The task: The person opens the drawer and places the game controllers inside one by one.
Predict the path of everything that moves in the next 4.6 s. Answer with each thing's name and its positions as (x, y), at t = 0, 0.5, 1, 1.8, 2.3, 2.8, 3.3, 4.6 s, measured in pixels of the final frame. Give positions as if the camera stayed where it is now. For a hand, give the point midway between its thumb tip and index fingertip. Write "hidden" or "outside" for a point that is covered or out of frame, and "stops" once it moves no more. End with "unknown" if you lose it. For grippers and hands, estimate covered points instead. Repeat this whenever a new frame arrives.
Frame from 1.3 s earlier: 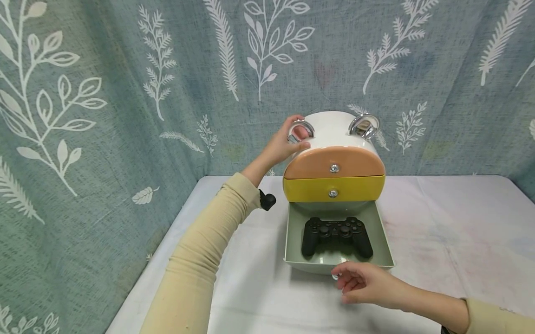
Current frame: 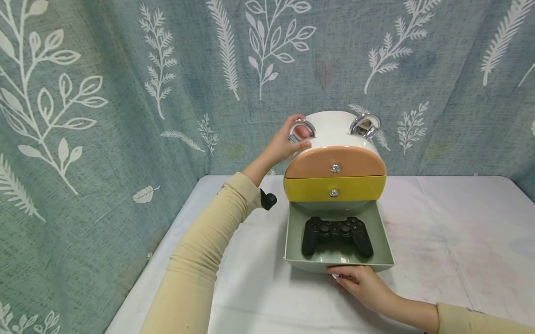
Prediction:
pale green drawer: (339, 243) (338, 238) (336, 229) (336, 220) (334, 214) (334, 211) stops
right hand: (319, 276) (319, 268) (318, 251) (320, 234) (319, 223) (318, 217) (318, 215) (317, 212)

